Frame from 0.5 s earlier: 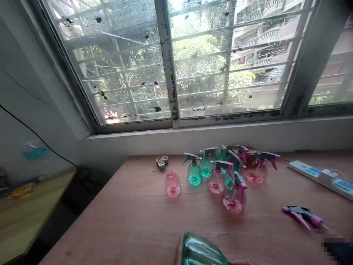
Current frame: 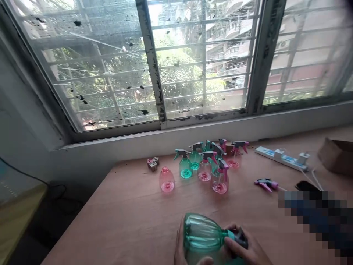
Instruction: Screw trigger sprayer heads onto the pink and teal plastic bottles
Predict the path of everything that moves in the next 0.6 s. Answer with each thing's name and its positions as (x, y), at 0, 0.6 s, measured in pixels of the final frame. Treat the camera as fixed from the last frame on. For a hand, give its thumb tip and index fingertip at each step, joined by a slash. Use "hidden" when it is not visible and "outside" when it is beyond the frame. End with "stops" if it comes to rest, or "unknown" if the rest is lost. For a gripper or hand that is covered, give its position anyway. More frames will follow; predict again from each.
left hand: (208, 256)/(187, 218) (200, 243)/(180, 219)

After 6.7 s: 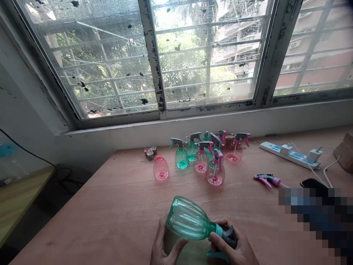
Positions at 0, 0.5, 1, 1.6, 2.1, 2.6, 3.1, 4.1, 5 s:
left hand: (183, 233)/(173, 213) (187, 236)/(172, 213) (184, 235)/(169, 210) (186, 240)/(168, 210) (185, 237)/(168, 209) (184, 234)/(169, 211) (184, 234)/(172, 213) (185, 238)/(171, 213) (184, 235)/(170, 212)
right hand: (212, 233)/(210, 231) (212, 232)/(210, 231) (211, 235)/(209, 232) (209, 237)/(209, 233) (210, 237)/(210, 233) (209, 240)/(209, 236) (209, 238)/(209, 234) stops

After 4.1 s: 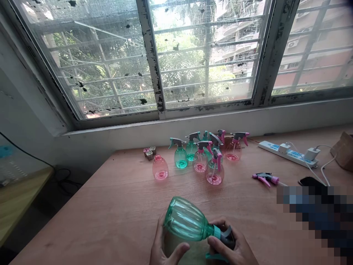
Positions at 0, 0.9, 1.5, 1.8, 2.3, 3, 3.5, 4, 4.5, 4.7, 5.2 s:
left hand: (184, 238)/(171, 213) (183, 234)/(170, 211) (184, 236)/(170, 212) (183, 233)/(171, 212) (183, 233)/(171, 211) (185, 234)/(172, 211) (185, 234)/(169, 210) (181, 231)/(171, 211) (182, 230)/(171, 210) (184, 234)/(171, 210) (185, 235)/(170, 210)

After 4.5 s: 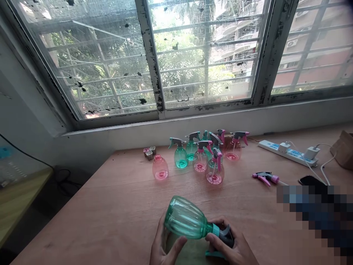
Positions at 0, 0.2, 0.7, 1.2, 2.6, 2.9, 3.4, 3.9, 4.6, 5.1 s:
teal plastic bottle: (186, 218) (187, 219) (187, 220) (185, 222) (185, 223) (186, 219) (185, 219) (186, 220) (184, 227) (184, 226)
left hand: (183, 231)/(172, 210) (184, 235)/(171, 210) (185, 235)/(171, 211) (182, 236)/(168, 214) (177, 232)/(166, 216) (177, 230)/(164, 210) (175, 227)/(167, 208) (179, 231)/(169, 210) (177, 235)/(165, 210) (180, 237)/(165, 210)
right hand: (209, 234)/(207, 231) (210, 234)/(208, 232) (210, 235)/(208, 233) (209, 238)/(207, 233) (209, 238)/(208, 232) (210, 234)/(207, 229) (210, 235)/(206, 230) (210, 235)/(207, 230) (208, 242)/(206, 231) (209, 238)/(207, 232)

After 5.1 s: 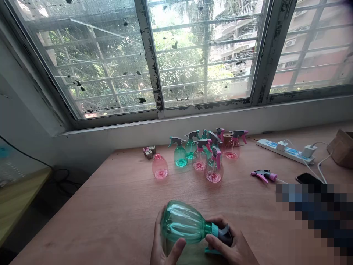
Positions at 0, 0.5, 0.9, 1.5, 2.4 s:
teal plastic bottle: (184, 222) (186, 216) (187, 214) stops

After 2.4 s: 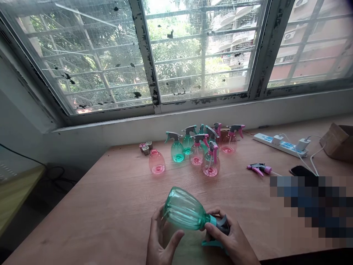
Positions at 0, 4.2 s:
teal plastic bottle: (185, 209) (180, 165)
teal and grey sprayer head: (221, 225) (182, 145)
pink and grey sprayer head: (259, 169) (241, 171)
left hand: (179, 226)/(165, 206) (178, 179)/(175, 171)
right hand: (206, 223)/(206, 221) (240, 175)/(237, 172)

